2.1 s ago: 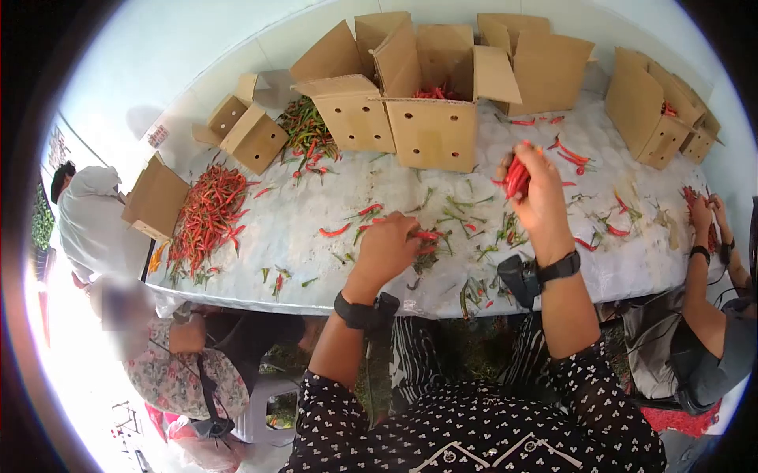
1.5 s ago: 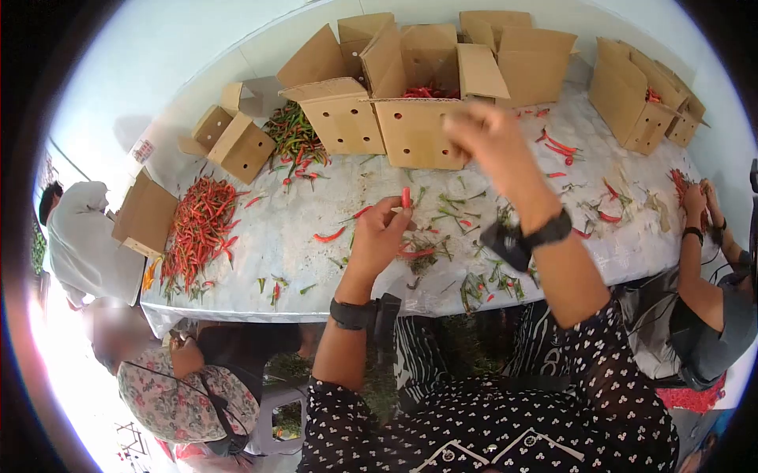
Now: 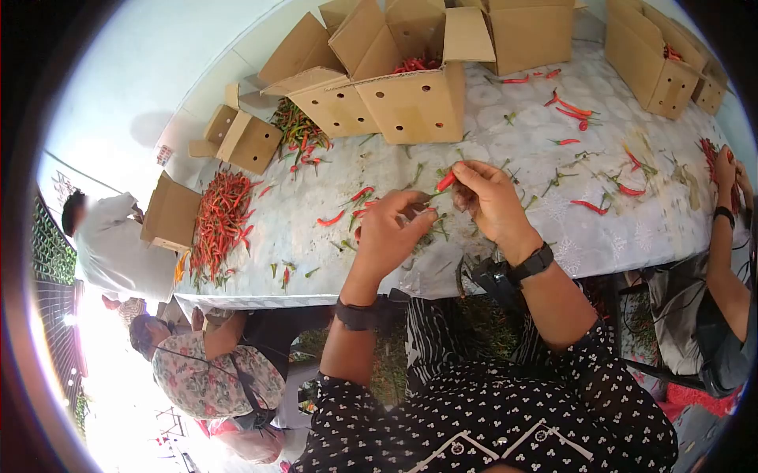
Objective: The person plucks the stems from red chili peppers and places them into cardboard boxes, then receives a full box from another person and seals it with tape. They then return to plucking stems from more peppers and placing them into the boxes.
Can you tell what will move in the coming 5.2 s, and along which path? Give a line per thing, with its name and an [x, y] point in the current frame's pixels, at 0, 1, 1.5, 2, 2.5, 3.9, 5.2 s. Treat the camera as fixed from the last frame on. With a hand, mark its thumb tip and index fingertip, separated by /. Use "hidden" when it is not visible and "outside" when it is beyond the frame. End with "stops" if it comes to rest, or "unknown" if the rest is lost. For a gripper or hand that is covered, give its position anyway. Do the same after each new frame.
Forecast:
large cardboard chili box: hidden [124, 210] [124, 210] [124, 210] [124, 210] [152, 296] [196, 285]
handful of red chili peppers: [447, 181] [443, 196] [475, 182] [451, 202] [434, 208] hidden hidden
left hand: [426, 212]/[422, 200] [429, 206]/[433, 216] [420, 223]/[419, 216] [421, 205]/[422, 201] [393, 204]/[400, 215] [186, 289]/[175, 286] [236, 268]/[245, 249]
right hand: [458, 167]/[452, 175] [453, 175]/[435, 177] [479, 157]/[467, 167] [433, 208]/[434, 204] [430, 215]/[429, 212] [203, 216]/[183, 194] [228, 205]/[224, 181]

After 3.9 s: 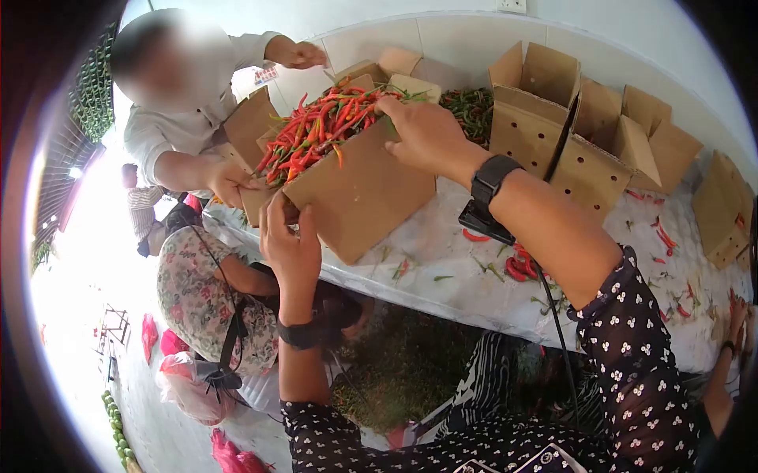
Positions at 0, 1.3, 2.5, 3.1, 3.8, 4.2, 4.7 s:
large cardboard chili box: [346, 177] [513, 213] [733, 275] [728, 257] [721, 225] [735, 235] [745, 254]
left hand: [307, 209]/[292, 196] [378, 225]/[386, 212] [671, 214]/[649, 173] [672, 222]/[661, 201] [693, 171]/[680, 149] [719, 204]/[713, 166] [734, 227]/[735, 184]
right hand: [390, 145]/[383, 106] [532, 166]/[549, 145] [701, 288]/[700, 293] [696, 280]/[693, 285] [683, 251]/[681, 259] [684, 253]/[682, 255] [692, 259]/[688, 261]

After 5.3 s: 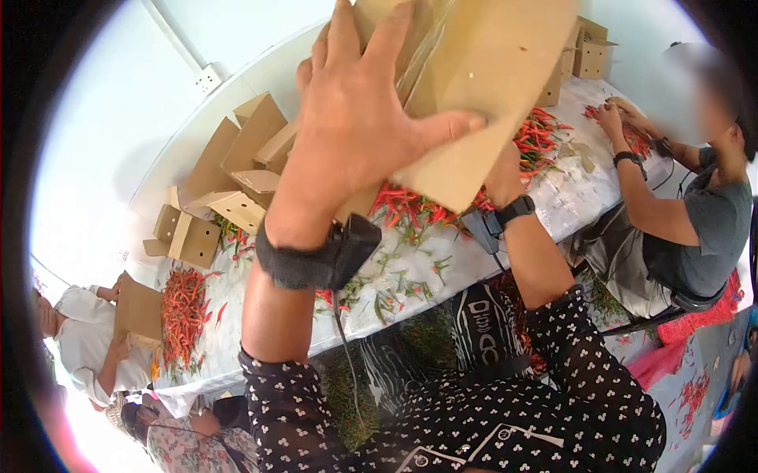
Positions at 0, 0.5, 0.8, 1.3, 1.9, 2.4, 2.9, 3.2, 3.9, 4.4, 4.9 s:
open cardboard box with holes and a white label: [272, 166] [272, 166] [272, 166] [272, 166] [323, 146] [295, 172] [296, 149] [305, 146] stops
large cardboard chili box: [474, 83] [179, 261] [154, 323] [174, 325] [48, 258] [48, 258] hidden hidden hidden hidden hidden
handful of red chili peppers: hidden [374, 126] [155, 309] hidden hidden hidden hidden hidden [355, 234] [339, 253] [334, 255]
left hand: [450, 106]/[392, 3] [237, 365]/[181, 311] [191, 360]/[194, 342] [208, 339]/[213, 325] [276, 182]/[209, 160] [290, 269]/[283, 270] [286, 196]/[276, 173] [312, 236]/[304, 223] [326, 244]/[323, 240] [316, 243]/[316, 249] [280, 254]/[292, 256]
right hand: [495, 115]/[481, 120] [307, 111]/[329, 109] [147, 322]/[140, 305] [257, 298]/[244, 267] [345, 197]/[370, 161] [348, 223]/[349, 184] [327, 174]/[336, 169] [329, 180]/[331, 181] [336, 243]/[335, 241] [334, 260]/[334, 253] [332, 263]/[323, 259]

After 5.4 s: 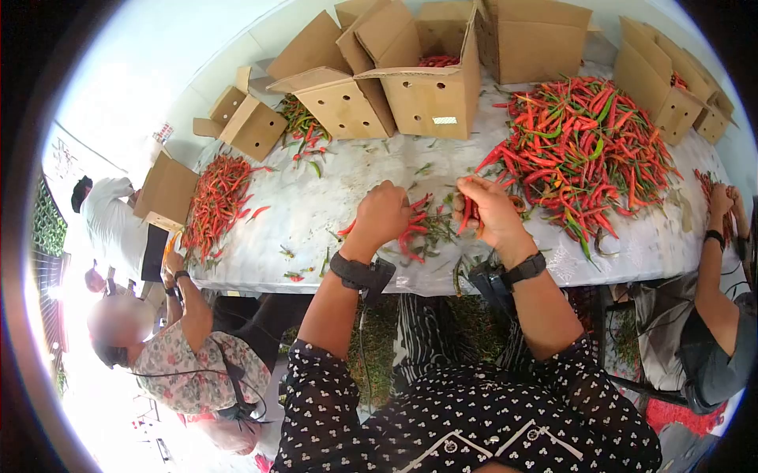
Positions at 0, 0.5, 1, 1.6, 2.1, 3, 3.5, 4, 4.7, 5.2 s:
handful of red chili peppers: [468, 209] [463, 195] [480, 201] [456, 203] [456, 211] [454, 208] [455, 211] [482, 204] [466, 207] [462, 210]
left hand: [407, 211]/[400, 206] [428, 210]/[428, 203] [432, 208]/[420, 202] [432, 188]/[430, 198] [420, 193]/[422, 207] [424, 199]/[421, 198] [425, 204]/[430, 210] [424, 228]/[427, 221] [425, 188]/[422, 183] [428, 192]/[425, 185]
right hand: [461, 178]/[458, 187] [441, 198]/[448, 204] [484, 167]/[480, 179] [435, 214]/[448, 212] [439, 217]/[440, 216] [432, 214]/[432, 217] [437, 220]/[442, 223] [481, 174]/[470, 184] [440, 208]/[441, 211] [439, 213]/[437, 216]

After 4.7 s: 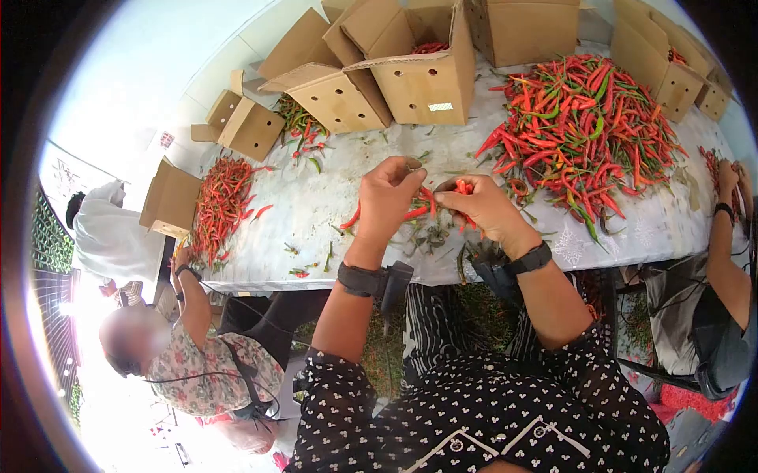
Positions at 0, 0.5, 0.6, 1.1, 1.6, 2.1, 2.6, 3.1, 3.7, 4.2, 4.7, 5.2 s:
handful of red chili peppers: [464, 193] [461, 196] [460, 197] [477, 193] [457, 201] [476, 195] [455, 204] [460, 195] [473, 199] [461, 204] [464, 199] [455, 208]
curved red chili pepper: [352, 219] [352, 219] [352, 219] [352, 219] [352, 219] [352, 219] [352, 219] [352, 219] [352, 219] [364, 197] hidden hidden
left hand: [422, 176]/[419, 171] [425, 179]/[422, 173] [419, 175]/[421, 173] [428, 213]/[424, 203] [433, 192]/[428, 197] [367, 209]/[361, 206] [392, 195]/[396, 190] [429, 215]/[426, 216] [447, 281]/[455, 273] [363, 215]/[360, 213] [394, 213]/[389, 210] [397, 214]/[397, 212]
right hand: [438, 195]/[440, 199] [437, 201]/[436, 203] [438, 202]/[435, 204] [465, 172]/[462, 175] [434, 208]/[442, 213] [471, 163]/[469, 181] [436, 196]/[442, 205] [443, 192]/[441, 192] [465, 174]/[464, 188] [449, 186]/[449, 198] [450, 184]/[448, 193] [438, 199]/[437, 202]

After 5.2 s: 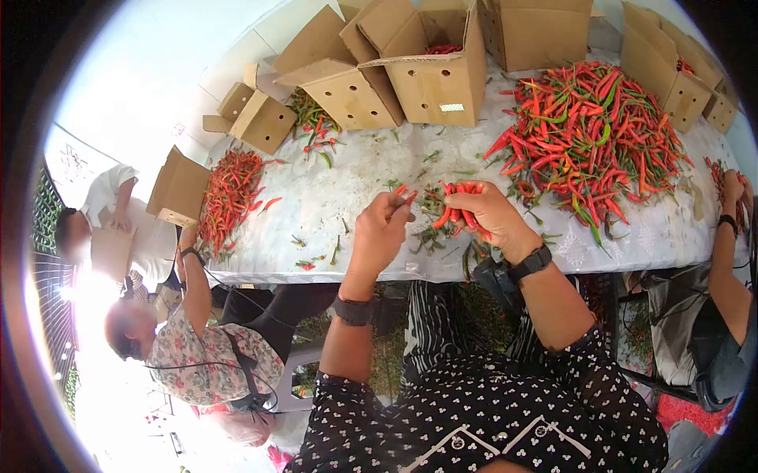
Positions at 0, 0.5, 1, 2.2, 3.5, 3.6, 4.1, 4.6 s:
handful of red chili peppers: [463, 206] [452, 205] [433, 176] hidden hidden hidden hidden hidden
clump of green chili stems: [431, 222] [431, 222] [431, 222] [467, 293] hidden hidden hidden hidden
single red chili pepper: hidden hidden hidden hidden hidden [471, 191] [473, 175] hidden
left hand: [405, 210]/[406, 207] [436, 228]/[434, 212] [398, 210]/[399, 196] [441, 295]/[447, 275] [458, 200]/[465, 184] [452, 198]/[458, 183] [454, 192]/[452, 188] [473, 198]/[470, 189]
right hand: [446, 196]/[445, 199] [432, 217]/[438, 214] [415, 181]/[422, 171] [489, 284]/[482, 264] [483, 203]/[484, 192] [488, 192]/[487, 184] [480, 177]/[479, 176] [502, 166]/[495, 168]

